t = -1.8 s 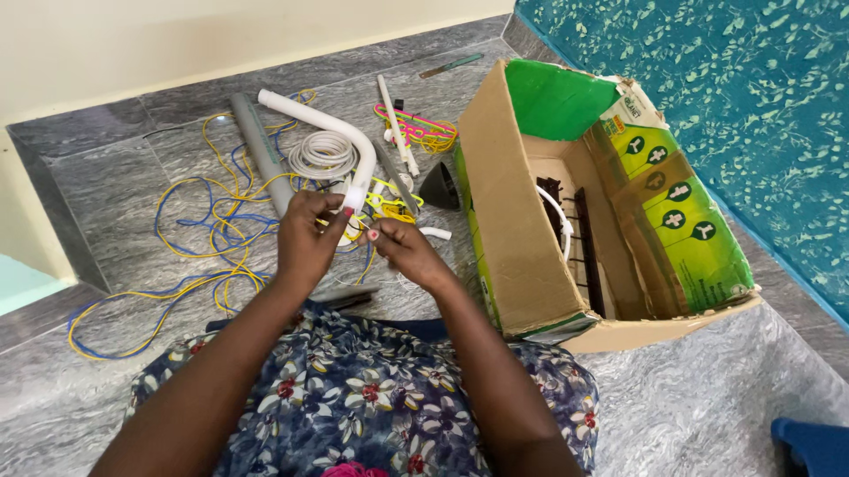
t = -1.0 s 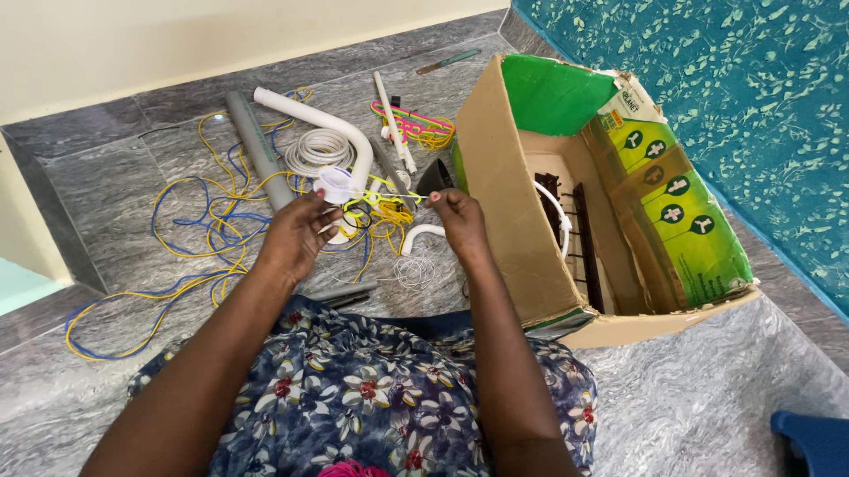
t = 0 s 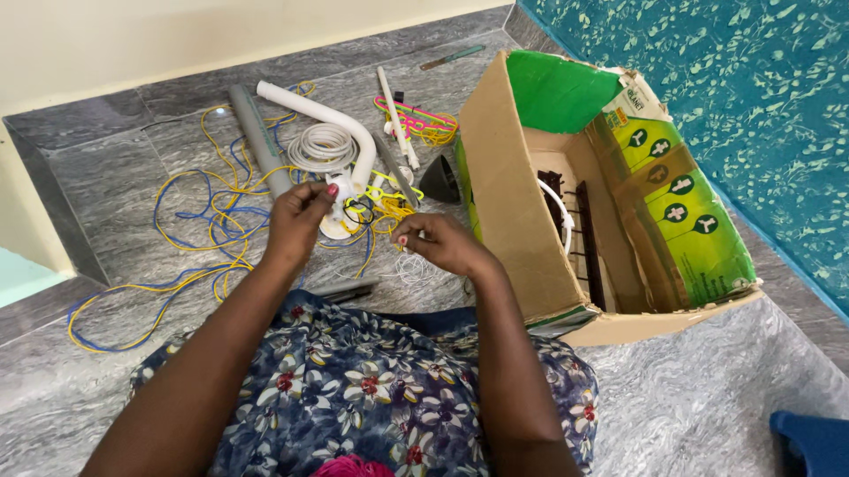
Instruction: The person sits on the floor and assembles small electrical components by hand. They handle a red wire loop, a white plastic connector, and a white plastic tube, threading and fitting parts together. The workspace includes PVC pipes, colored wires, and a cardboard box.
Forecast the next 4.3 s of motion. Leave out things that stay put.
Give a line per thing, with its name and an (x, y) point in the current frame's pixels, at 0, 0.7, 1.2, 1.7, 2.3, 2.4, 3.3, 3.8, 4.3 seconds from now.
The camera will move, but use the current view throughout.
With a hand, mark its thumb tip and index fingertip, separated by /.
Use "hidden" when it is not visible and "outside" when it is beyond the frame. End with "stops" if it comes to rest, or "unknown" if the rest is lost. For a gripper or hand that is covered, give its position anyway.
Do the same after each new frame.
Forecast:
small white plastic spool: (340, 188) (386, 234) (384, 228) (388, 235) (391, 236) (390, 236) (370, 212) (370, 210) (364, 208)
thin silver wire: (402, 250) (409, 259) (411, 260) (414, 259) (416, 263) (415, 263) (403, 267) (401, 269) (408, 263)
left hand: (334, 191)/(338, 194) (373, 221)/(377, 234) (374, 230)/(377, 226) (383, 244)/(386, 233) (385, 249)/(389, 232) (384, 249)/(388, 231) (366, 220)/(368, 213) (360, 220)/(364, 211) (353, 214)/(356, 204)
right hand: (404, 244)/(399, 240) (395, 217)/(392, 209) (417, 199)/(414, 191) (432, 190)/(430, 173) (450, 186)/(448, 172) (453, 186)/(451, 172) (375, 227)/(371, 207) (377, 217)/(374, 212) (403, 195)/(401, 193)

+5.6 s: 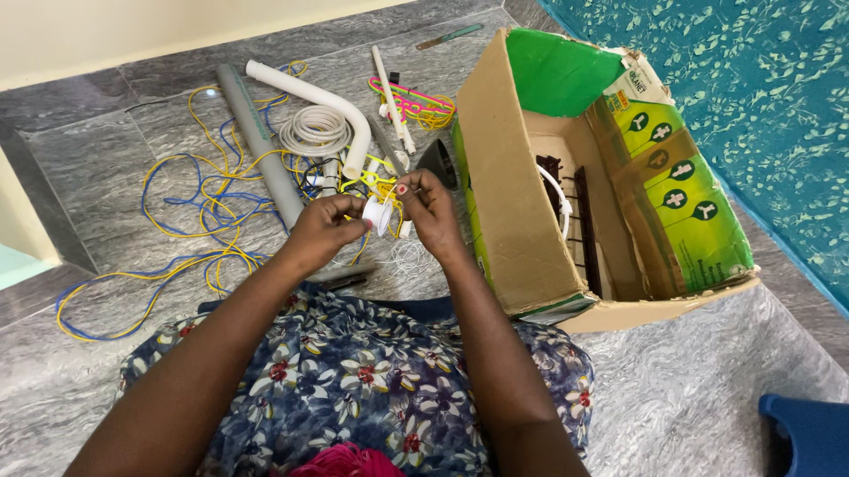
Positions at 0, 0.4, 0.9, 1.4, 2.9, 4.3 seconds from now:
small white plastic spool: (378, 213) (384, 218) (361, 196) (359, 195) (366, 187) (397, 218)
thin silver wire: (410, 254) (405, 255) (367, 218) (365, 213) (366, 211) (409, 251)
left hand: (368, 226)/(373, 215) (374, 226)/(381, 219) (359, 207)/(360, 196) (355, 209)/(351, 190) (357, 203)/(359, 187) (379, 238)/(392, 218)
right hand: (401, 188)/(399, 187) (395, 192)/(393, 190) (359, 223)/(357, 218) (372, 214)/(374, 208) (371, 221)/(373, 217) (408, 201)/(405, 199)

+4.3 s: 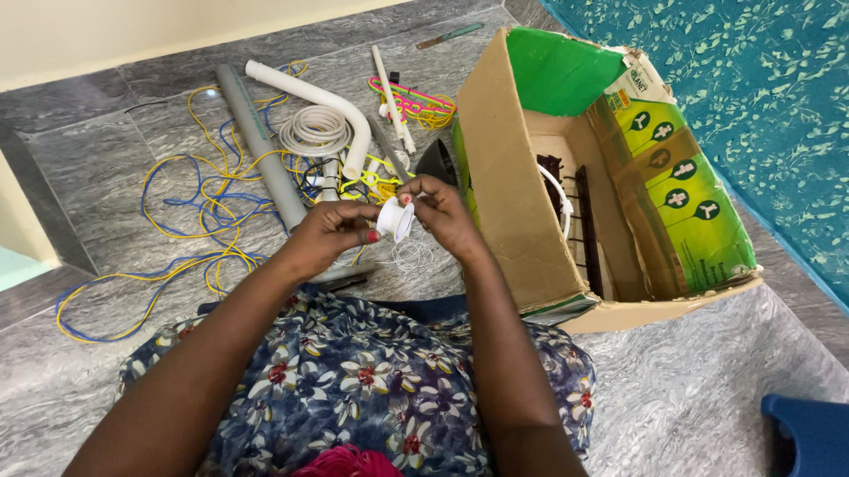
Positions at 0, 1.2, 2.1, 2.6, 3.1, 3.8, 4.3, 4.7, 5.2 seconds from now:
small white plastic spool: (395, 219) (384, 221) (381, 205) (364, 187) (379, 203) (390, 215) (389, 216) (377, 199) (366, 190)
thin silver wire: (407, 252) (405, 255) (402, 253) (365, 211) (401, 246) (411, 252) (411, 252) (400, 250) (367, 212)
left hand: (377, 239)/(390, 219) (369, 234)/(378, 215) (367, 225)/(374, 205) (352, 207)/(353, 187) (362, 221)/(367, 202) (366, 230)/(378, 212) (370, 235)/(380, 215) (366, 218)/(372, 197) (357, 211)/(358, 189)
right hand: (406, 202)/(403, 200) (394, 203)/(398, 203) (387, 213)/(383, 206) (369, 220)/(369, 217) (393, 201)/(397, 200) (403, 196)/(402, 193) (404, 197)/(402, 195) (384, 211)/(385, 211) (373, 221)/(373, 217)

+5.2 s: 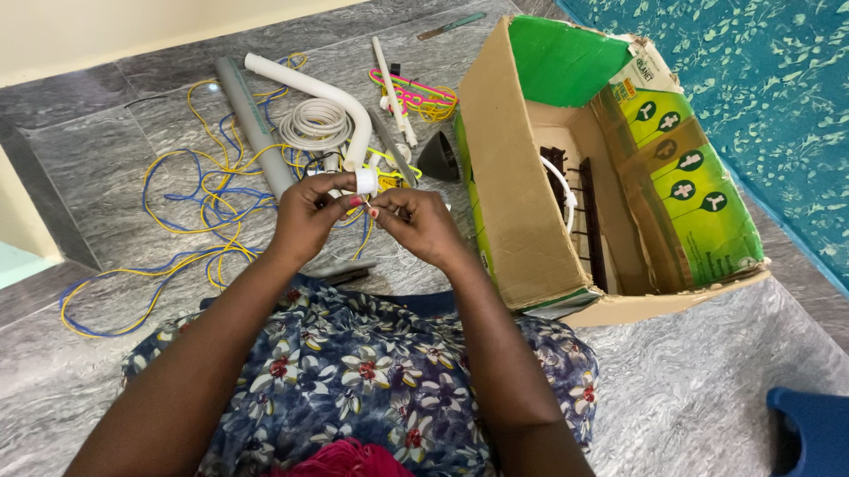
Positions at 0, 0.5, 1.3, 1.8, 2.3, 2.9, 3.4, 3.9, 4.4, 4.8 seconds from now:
small white plastic spool: (366, 182) (381, 197) (392, 207) (364, 179) (364, 182) (378, 196) (391, 209) (389, 200) (363, 178) (365, 182)
thin silver wire: (367, 204) (404, 243) (412, 245) (371, 201) (365, 204) (402, 241) (409, 244) (406, 242) (371, 201) (369, 203)
left hand: (357, 202)/(359, 180) (367, 217)/(370, 197) (375, 224)/(384, 204) (350, 187)/(355, 178) (358, 195)/(356, 182) (364, 212)/(367, 193) (366, 223)/(377, 204) (373, 217)/(382, 200) (355, 190)/(358, 176) (359, 202)/(356, 181)
right hand: (374, 213)/(374, 209) (395, 195)/(399, 196) (406, 186)/(405, 182) (374, 208)/(379, 210) (368, 212)/(374, 210) (393, 193)/(399, 195) (403, 192)/(404, 193) (406, 192)/(404, 193) (374, 211)/(376, 212) (375, 212)/(376, 213)

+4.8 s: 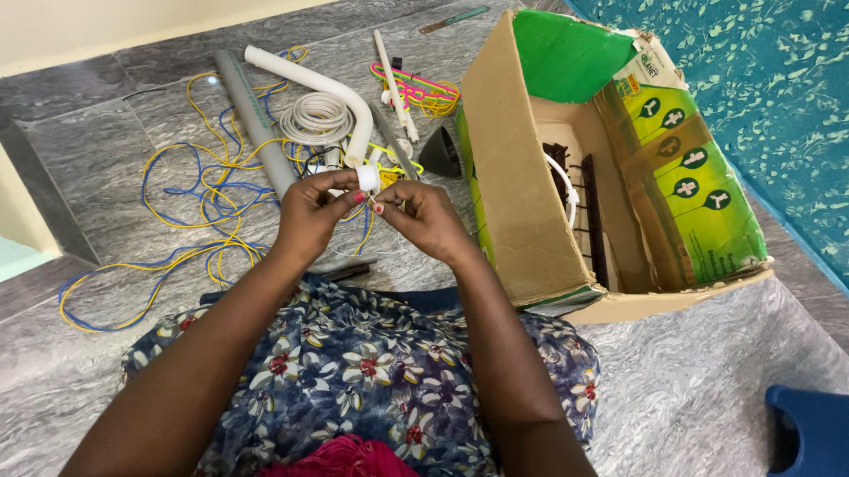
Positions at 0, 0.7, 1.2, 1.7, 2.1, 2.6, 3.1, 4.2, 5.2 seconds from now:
small white plastic spool: (367, 179) (387, 198) (397, 207) (367, 173) (367, 178) (385, 192) (396, 204) (366, 178) (387, 197)
thin silver wire: (371, 200) (410, 241) (412, 240) (376, 197) (375, 199) (410, 239) (414, 240) (375, 200) (412, 239)
left hand: (362, 199)/(359, 178) (364, 214)/(375, 195) (379, 223)/(388, 205) (358, 190)/(362, 174) (362, 198)/(360, 178) (366, 211)/(372, 193) (366, 219)/(381, 202) (363, 197)/(359, 180) (364, 213)/(374, 194)
right hand: (378, 210)/(379, 211) (403, 189)/(405, 191) (413, 185)/(410, 184) (383, 206)/(386, 204) (381, 208)/(382, 207) (403, 192)/(408, 193) (415, 185)/(417, 185) (381, 209)/(383, 206) (409, 186)/(410, 185)

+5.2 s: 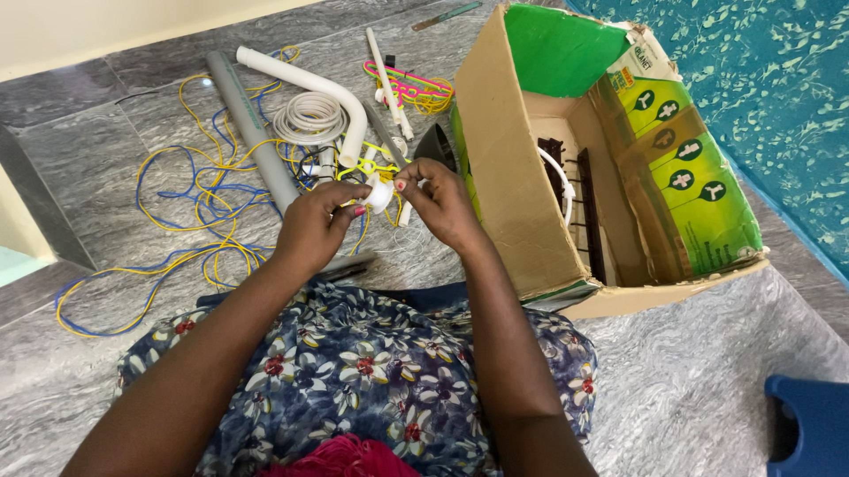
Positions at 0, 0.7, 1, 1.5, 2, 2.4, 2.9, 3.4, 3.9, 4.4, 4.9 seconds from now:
small white plastic spool: (378, 195) (372, 183) (355, 171) (364, 182) (372, 189) (380, 199) (375, 186) (352, 173) (359, 177) (370, 187) (387, 203)
thin silver wire: (405, 237) (400, 237) (369, 194) (372, 199) (400, 236) (404, 237) (402, 236) (369, 194) (371, 196) (400, 236) (405, 237)
left hand: (355, 212)/(365, 192) (358, 200)/(364, 183) (349, 188)/(351, 177) (359, 205)/(352, 185) (358, 209)/(358, 193) (355, 215)/(366, 195) (360, 203)/(371, 188) (344, 185)/(347, 177) (355, 201)/(348, 181) (365, 209)/(360, 190) (366, 219)/(372, 201)
right hand: (400, 184)/(402, 183) (394, 187)/(396, 186) (374, 201)/(378, 199) (380, 199)/(384, 198) (393, 184)/(398, 185) (400, 181)/(406, 179) (396, 182)/(399, 178) (376, 200)/(379, 196) (377, 200)/(379, 198) (393, 186)/(400, 187) (402, 181)/(408, 180)

